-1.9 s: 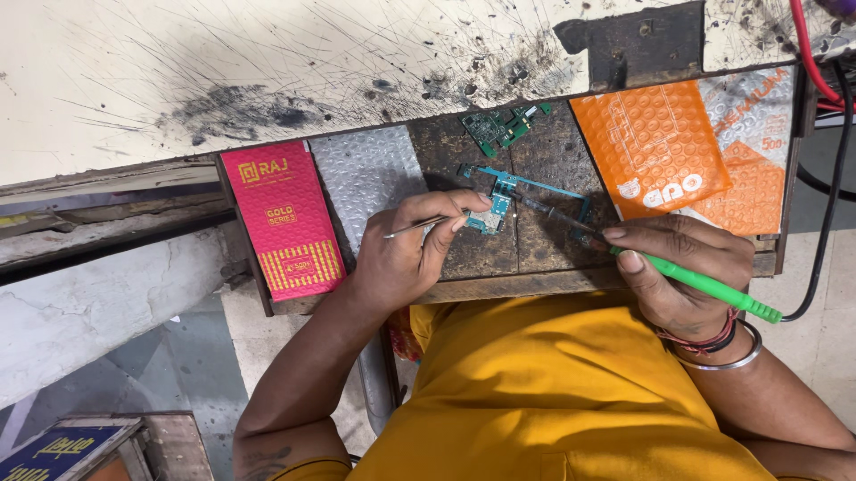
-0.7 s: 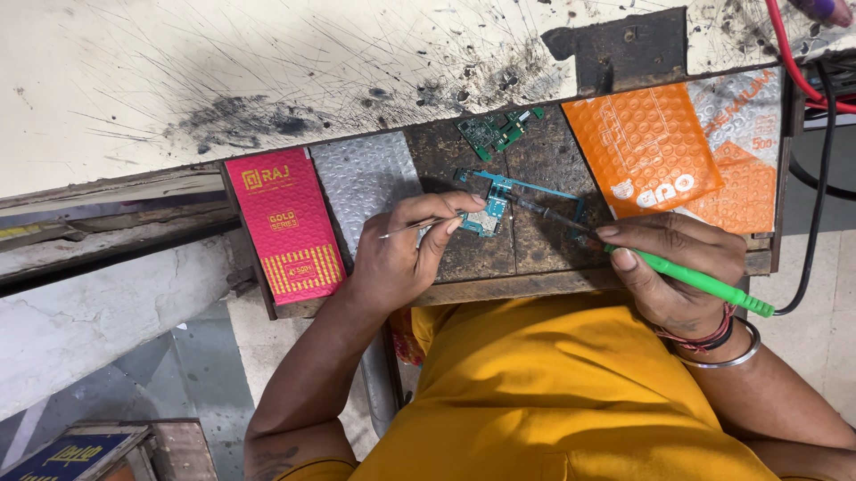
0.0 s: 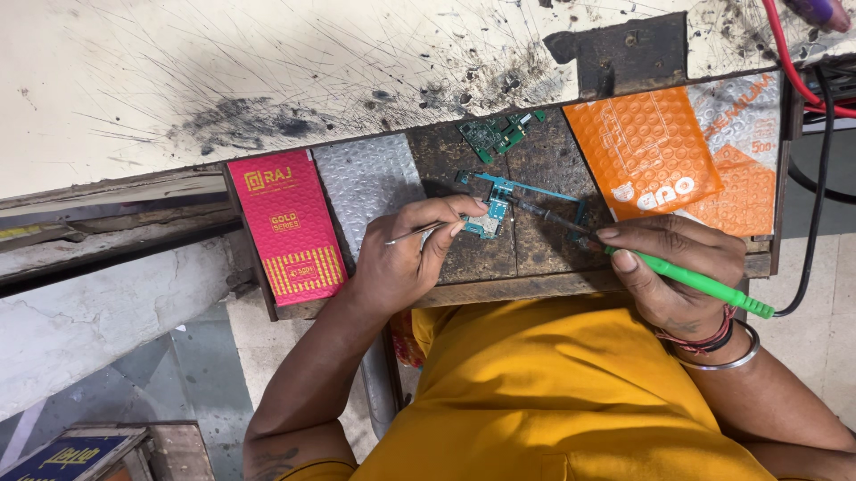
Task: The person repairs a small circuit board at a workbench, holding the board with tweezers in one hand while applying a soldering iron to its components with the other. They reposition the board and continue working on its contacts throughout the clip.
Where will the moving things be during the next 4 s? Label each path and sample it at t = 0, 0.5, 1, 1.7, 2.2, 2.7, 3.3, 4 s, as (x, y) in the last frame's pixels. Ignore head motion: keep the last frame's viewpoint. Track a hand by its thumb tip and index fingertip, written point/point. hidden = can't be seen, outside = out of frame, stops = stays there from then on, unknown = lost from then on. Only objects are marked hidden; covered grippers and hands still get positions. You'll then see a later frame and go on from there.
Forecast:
green-handled soldering iron: (646, 261) (646, 262) (646, 262) (637, 261) (624, 260) (624, 260) (624, 261) (629, 266)
right hand: (618, 246)/(616, 229) (617, 247)/(615, 230) (617, 245)/(616, 229) (605, 246)/(603, 233) (595, 246)/(593, 232) stops

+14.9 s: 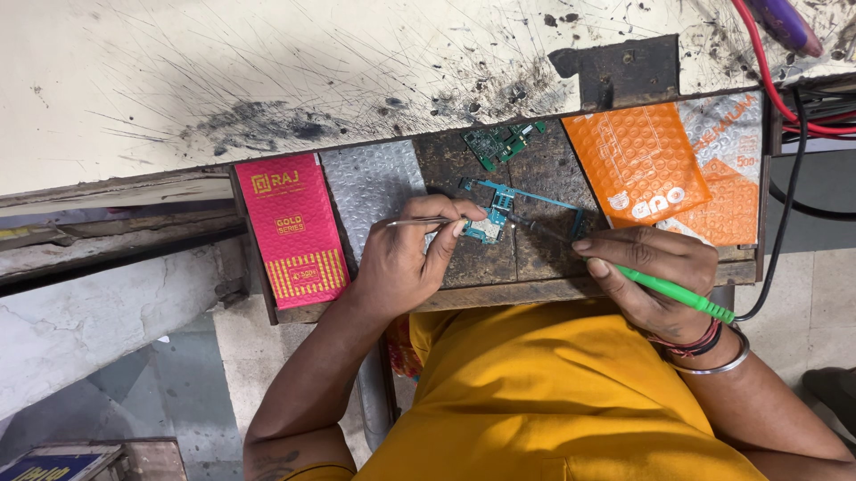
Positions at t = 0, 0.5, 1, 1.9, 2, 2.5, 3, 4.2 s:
green-handled soldering iron: (621, 270) (623, 268) (623, 268) (623, 265) (623, 266) (623, 265) (624, 265) outside
metal tweezers: (428, 220) (429, 220) (429, 220) (428, 221) (428, 221) (428, 220) (429, 220) (427, 200)
right hand: (591, 254)/(589, 243) (593, 253)/(592, 239) (595, 253)/(591, 241) (592, 252)/(591, 238) (592, 252)/(591, 238) (594, 251)/(592, 239) (595, 251)/(594, 237) outside

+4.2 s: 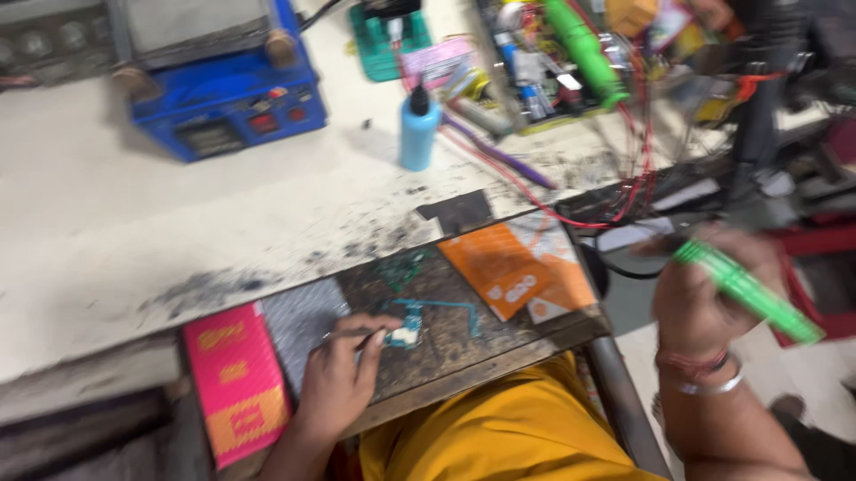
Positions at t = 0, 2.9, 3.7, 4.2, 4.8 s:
green-handled soldering iron: (709, 263) hidden hidden hidden (568, 288)
metal tweezers: (356, 334) (376, 330) (355, 326) (365, 325) (365, 322)
left hand: (379, 336)/(371, 329) (396, 334)/(384, 330) (382, 331)/(373, 324) (389, 330)/(377, 321) (389, 327)/(378, 316)
right hand: (695, 275)/(705, 239) outside outside unknown

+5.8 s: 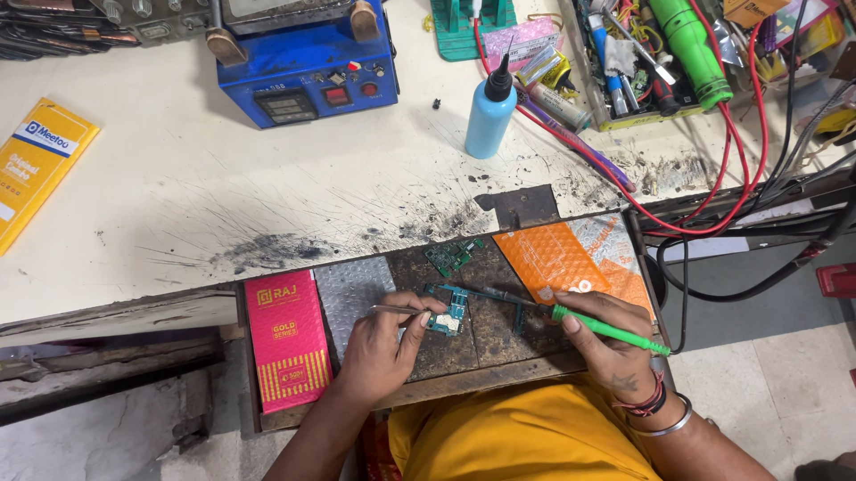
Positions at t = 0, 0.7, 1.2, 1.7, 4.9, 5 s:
green-handled soldering iron: (567, 315) (578, 322) (593, 306) (607, 300) hidden hidden
metal tweezers: (400, 310) (396, 319) (344, 315) hidden (411, 330) (412, 333)
teal circuit board with long thin arm: (453, 311) (453, 313) (450, 314) (436, 324) (456, 310) (456, 310)
left hand: (426, 316)/(414, 303) (423, 321)/(415, 310) (384, 329)/(393, 330) outside (442, 331)/(440, 319) (443, 332)/(440, 320)
right hand: (567, 316)/(560, 298) (581, 315)/(570, 310) (586, 296)/(576, 288) (596, 287)/(586, 286) unknown

